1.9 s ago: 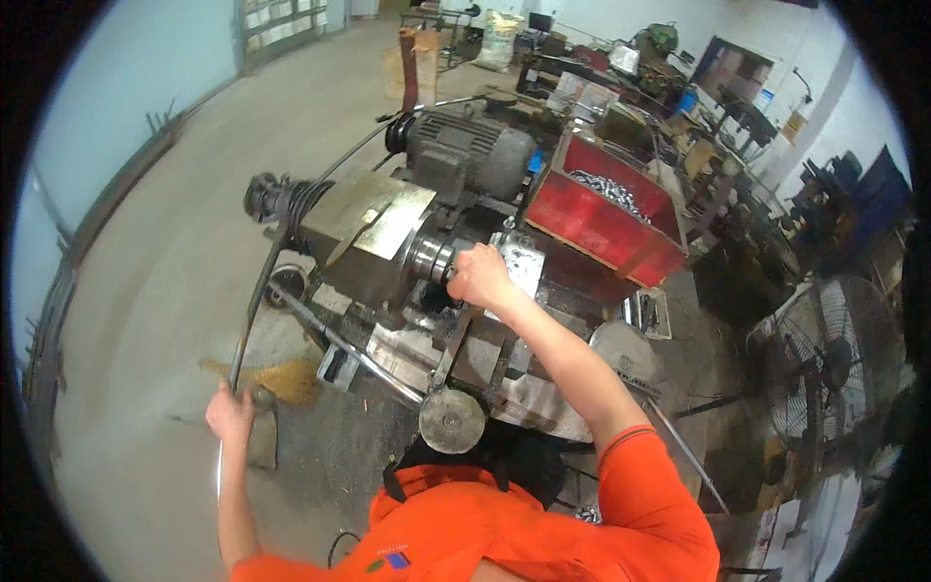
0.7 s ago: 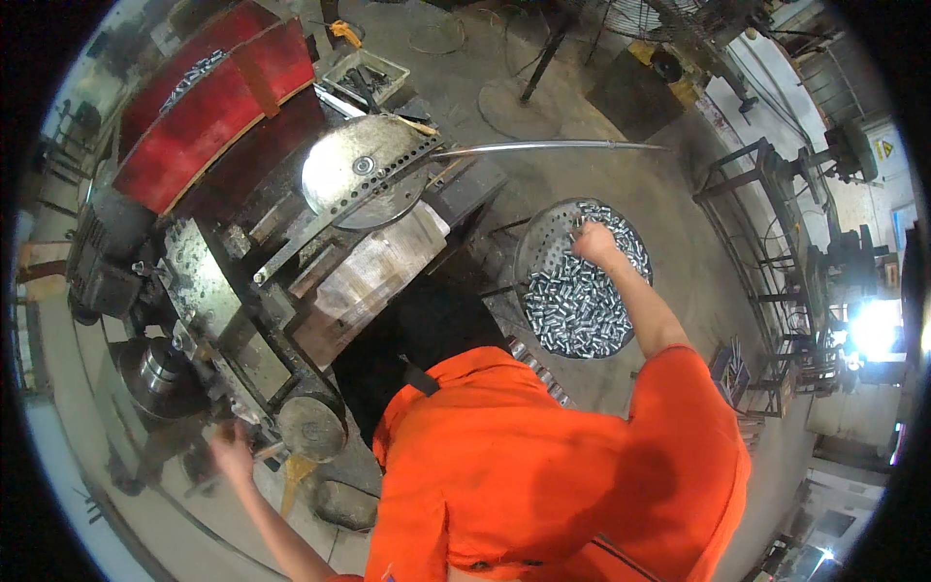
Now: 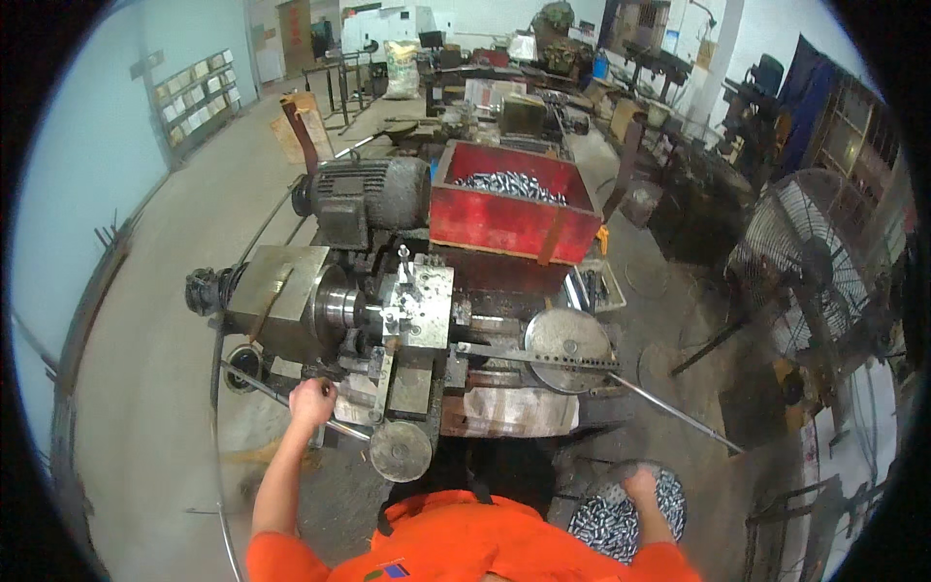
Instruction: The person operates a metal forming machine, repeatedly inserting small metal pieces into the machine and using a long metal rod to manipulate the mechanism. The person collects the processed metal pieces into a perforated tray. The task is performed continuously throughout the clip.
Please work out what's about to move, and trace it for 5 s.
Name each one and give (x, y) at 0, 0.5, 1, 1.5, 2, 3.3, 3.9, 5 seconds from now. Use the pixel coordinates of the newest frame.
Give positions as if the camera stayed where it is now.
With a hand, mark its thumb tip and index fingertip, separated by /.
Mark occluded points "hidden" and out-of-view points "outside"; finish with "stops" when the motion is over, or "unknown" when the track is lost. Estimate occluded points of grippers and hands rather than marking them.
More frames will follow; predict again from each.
long curved metal rod lever: (215, 390) (215, 390) (215, 390) (215, 390) (217, 413) (202, 383) stops
steel feed lever with large disc: (676, 415) (676, 415) (676, 415) (676, 415) (676, 415) (678, 419) (648, 438) (651, 417)
small shiny metal sleeve: (597, 462) (517, 427) (441, 399) (397, 347) (375, 308) stops
left hand: (337, 387)/(333, 385) (430, 382)/(431, 392) (439, 396)/(436, 406) (333, 385)/(329, 365) (237, 473)/(232, 477) (288, 421)/(286, 414) (260, 382)/(262, 386) (267, 375)/(269, 386)
right hand: (627, 486)/(635, 481) (523, 443)/(514, 421) (459, 435)/(439, 410) (420, 378)/(407, 359) (388, 322)/(384, 315) (609, 388)/(605, 370) (661, 478)/(670, 472) (675, 454)/(682, 441)

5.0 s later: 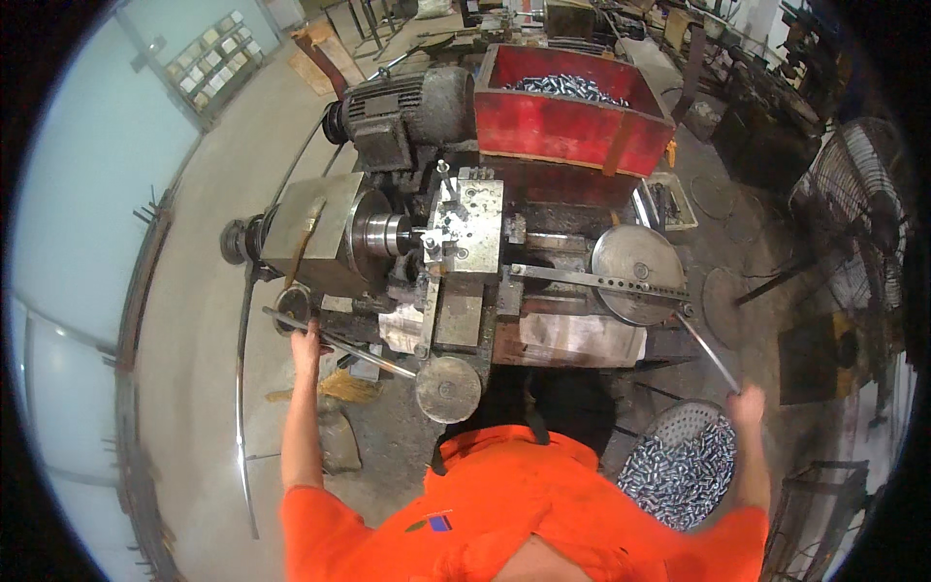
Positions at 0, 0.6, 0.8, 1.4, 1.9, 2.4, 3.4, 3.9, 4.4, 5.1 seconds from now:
long curved metal rod lever: (240, 349) (240, 349) (240, 349) (240, 349) (240, 349) (252, 349) (328, 354) stops
steel feed lever with large disc: (713, 356) (742, 354) stops
small shiny metal sleeve: (416, 234) (416, 234) (416, 234) (416, 234) (405, 236) (461, 166) hidden hidden hidden hidden
small shiny metal sleeve: hidden hidden hidden hidden hidden hidden hidden hidden (667, 424) (539, 356)
left hand: (312, 317)/(316, 327) (364, 358)/(356, 367) (371, 360)/(360, 364) (366, 378)/(360, 379) (226, 389)/(225, 396) (285, 409)/(273, 417) (372, 320)/(367, 320) (370, 317)/(365, 318) (374, 320)/(375, 319) (503, 359)/(504, 370)
right hand: (731, 398)/(740, 385) (750, 364)/(755, 354) (748, 362)/(753, 352) (691, 351)/(705, 313) (419, 245)/(420, 238) (466, 184)/(469, 169) (683, 449)/(689, 443) (676, 448)/(682, 447) (672, 433)/(669, 421) (529, 411)/(505, 374)

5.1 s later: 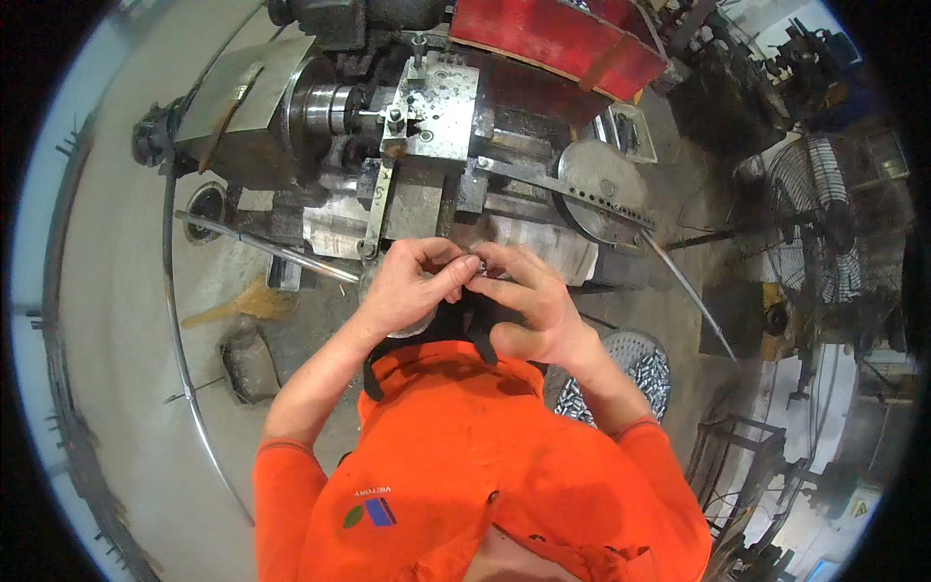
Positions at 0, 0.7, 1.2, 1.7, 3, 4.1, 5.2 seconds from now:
long curved metal rod lever: (172, 320) (172, 320) (168, 295) (172, 272) (150, 260) stops
steel feed lever with large disc: (691, 291) (691, 291) (691, 291) (691, 291) (691, 291) (602, 325) (698, 292)
small shiny metal sleeve: (479, 266) (414, 230) (370, 115) stops
left hand: (475, 260)/(470, 275) (388, 263)/(386, 242) (199, 358)/(186, 351) (179, 353)/(172, 356) (266, 275)/(259, 270) (220, 217)/(230, 220) (263, 269)/(248, 268)
right hand: (503, 326)/(479, 279) (456, 263)/(427, 240) (386, 132)/(374, 122) (390, 137)/(379, 125) (537, 346)/(530, 344) (586, 392)/(588, 374) (628, 329)/(650, 303)

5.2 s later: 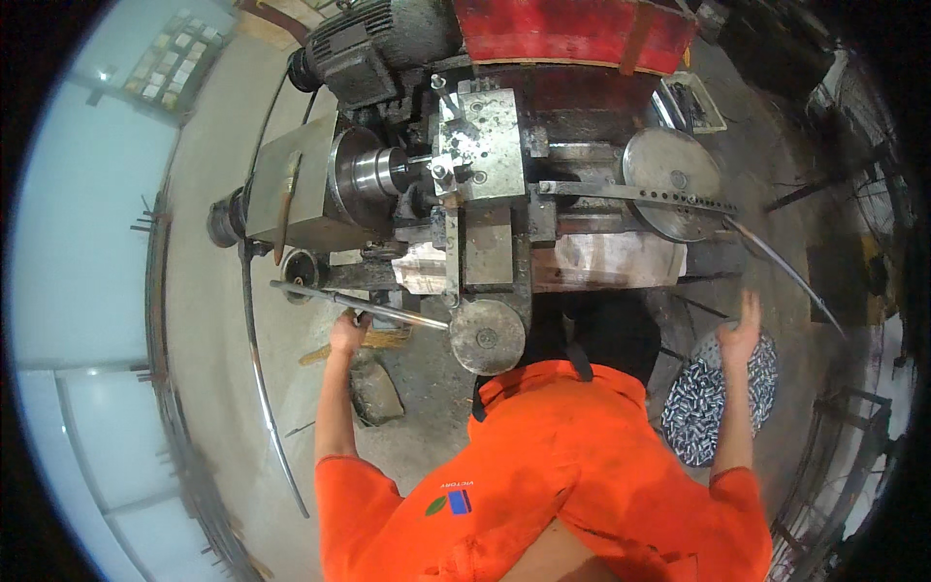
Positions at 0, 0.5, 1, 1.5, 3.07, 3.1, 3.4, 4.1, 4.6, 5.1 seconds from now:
long curved metal rod lever: (252, 335) (252, 335) (252, 335) (265, 338) (278, 339) stops
small shiny metal sleeve: hidden hidden hidden hidden hidden hidden hidden (715, 357) (617, 290) (557, 288)
left hand: (367, 312)/(353, 313) (390, 315)/(375, 317) (307, 333)/(304, 324) (298, 391)/(301, 408) (393, 265)/(389, 267) (393, 265)/(388, 266) (394, 264)/(389, 262) (395, 265)/(392, 261) (542, 273)/(552, 289) (550, 275)/(551, 287)
right hand: (729, 322)/(748, 290) (700, 327)/(701, 305) (526, 180)/(508, 152) (420, 184)/(421, 172) (722, 372)/(728, 365) (722, 372)/(730, 363) (719, 366)/(729, 361) (718, 357)/(721, 356) (640, 352)/(630, 306) (569, 341)/(553, 301)

